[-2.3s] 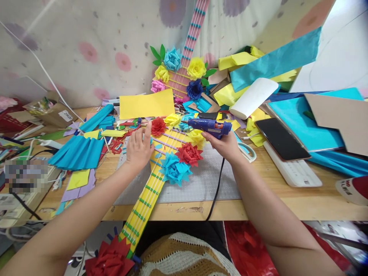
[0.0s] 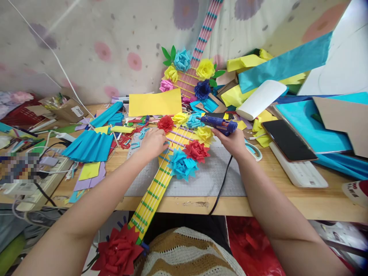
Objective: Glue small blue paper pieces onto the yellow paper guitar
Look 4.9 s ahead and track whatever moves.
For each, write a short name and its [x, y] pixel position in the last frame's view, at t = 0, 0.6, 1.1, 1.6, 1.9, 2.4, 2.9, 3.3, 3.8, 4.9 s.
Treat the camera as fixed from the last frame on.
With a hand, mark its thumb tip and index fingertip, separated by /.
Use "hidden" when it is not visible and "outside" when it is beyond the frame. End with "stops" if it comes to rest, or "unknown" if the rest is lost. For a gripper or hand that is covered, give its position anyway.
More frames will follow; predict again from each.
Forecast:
small blue paper leaf: hidden hidden [160, 137] [162, 128] [166, 133] hidden hidden hidden hidden hidden
left hand: [166, 144]/[166, 144] [165, 141]/[166, 144] [164, 138]/[166, 139] [161, 127]/[163, 130] [164, 136]/[166, 131] [165, 135]/[166, 132] [167, 138]/[167, 132] [167, 140]/[168, 132] [167, 140]/[168, 131] [167, 134]/[167, 134]

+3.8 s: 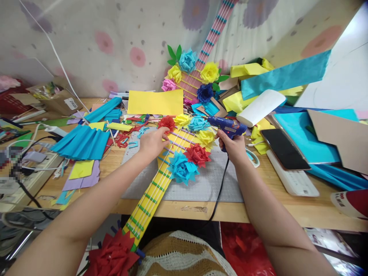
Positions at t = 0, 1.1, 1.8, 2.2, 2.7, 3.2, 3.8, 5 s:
blue hot glue gun: [227, 126] [228, 126] [209, 139] [208, 139] [209, 139] [209, 138] [218, 132] [231, 125]
small blue paper leaf: hidden hidden [179, 134] [180, 134] [180, 134] [181, 136] [181, 137] [153, 136]
left hand: [167, 142]/[169, 132] [168, 136]/[168, 135] [180, 135]/[178, 134] [181, 136]/[178, 134] [183, 137]/[179, 135] [182, 138]/[180, 136] [184, 138]/[179, 134] [155, 138]/[149, 127]
right hand: [218, 130]/[218, 138] [218, 130]/[218, 138] [204, 146]/[206, 143] [204, 146]/[206, 142] [203, 145]/[205, 141] [203, 144]/[206, 141] [209, 139]/[213, 143] [221, 129]/[221, 138]

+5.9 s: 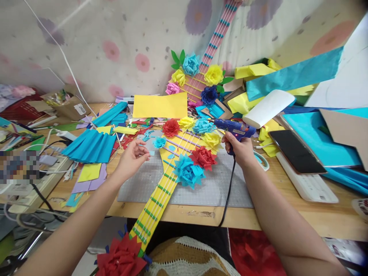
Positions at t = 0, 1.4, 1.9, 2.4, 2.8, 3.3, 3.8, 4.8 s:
left hand: [152, 155]/[145, 146] [155, 150]/[155, 149] [153, 151]/[153, 150] [155, 150]/[154, 150] [150, 149]/[148, 149] [148, 152]/[148, 150] [147, 149]/[149, 149] [154, 149]/[151, 143]

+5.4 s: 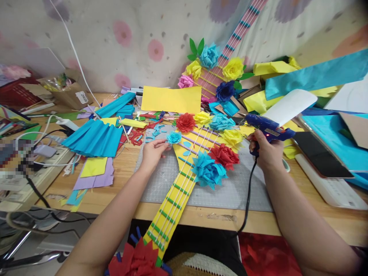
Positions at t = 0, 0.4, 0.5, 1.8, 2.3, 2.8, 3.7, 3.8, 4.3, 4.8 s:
blue hot glue gun: [269, 128] [269, 128] [270, 128] [270, 129] [267, 129] [256, 130] [257, 129] [257, 129] [261, 129] [264, 129]
left hand: [170, 143]/[167, 140] [169, 141]/[168, 139] [168, 142]/[168, 139] [169, 147]/[166, 138] [180, 153]/[181, 153] [185, 143]/[185, 143] [187, 140]/[185, 142] [187, 140]/[185, 142] [188, 138]/[186, 139] [189, 137]/[190, 136]
right hand: [254, 131]/[255, 137] [254, 131]/[255, 137] [254, 131]/[255, 137] [256, 131]/[256, 137] [252, 132]/[252, 139] [243, 134]/[245, 143] [244, 134]/[246, 142] [244, 134]/[246, 142] [248, 132]/[249, 141] [250, 132]/[250, 140]

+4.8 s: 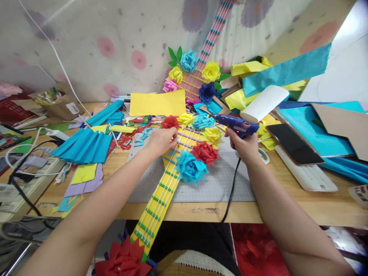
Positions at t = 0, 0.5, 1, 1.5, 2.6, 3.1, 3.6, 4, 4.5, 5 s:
blue hot glue gun: [237, 125] [239, 125] [215, 140] [214, 141] [215, 140] [214, 140] [235, 128] [237, 126] [241, 124] [242, 123]
small blue paper leaf: hidden hidden [179, 135] [182, 136] [183, 136] [182, 136] [155, 132] [152, 147] [153, 152] [158, 149]
left hand: [173, 138]/[174, 138] [171, 140]/[172, 135] [178, 142]/[178, 133] [182, 140]/[182, 132] [184, 143]/[183, 133] [182, 140]/[180, 132] [161, 134]/[153, 130] [156, 148]/[149, 148] [158, 156]/[153, 151] [157, 152]/[157, 153]
right hand: [225, 129]/[228, 137] [227, 129]/[230, 136] [207, 148]/[212, 146] [207, 148]/[209, 147] [208, 147]/[210, 146] [208, 147]/[210, 145] [222, 133]/[228, 140] [225, 130]/[230, 139] [228, 127]/[232, 136] [230, 126]/[233, 135]

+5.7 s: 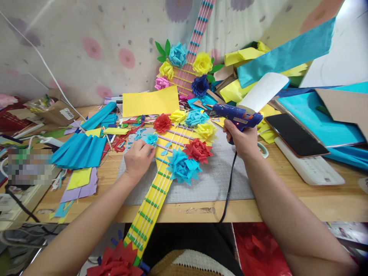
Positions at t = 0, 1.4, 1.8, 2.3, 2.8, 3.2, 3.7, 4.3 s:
blue hot glue gun: [237, 117] [238, 117] [237, 117] [237, 117] [234, 117] [233, 118] [231, 120] [227, 121]
small blue paper leaf: [164, 153] [164, 153] [164, 153] [164, 153] [164, 153] [166, 146] [168, 135] [169, 138]
left hand: [152, 147]/[152, 151] [153, 143]/[149, 134] [154, 142]/[150, 131] [151, 144]/[151, 134] [163, 146]/[163, 146] [169, 146]/[169, 148] [171, 136]/[166, 136] [170, 140]/[164, 134]
right hand: [224, 120]/[228, 130] [224, 121]/[229, 131] [224, 121]/[228, 130] [224, 121]/[227, 131] [221, 122]/[225, 132] [220, 122]/[224, 132] [218, 125]/[222, 133] [215, 127]/[220, 134]

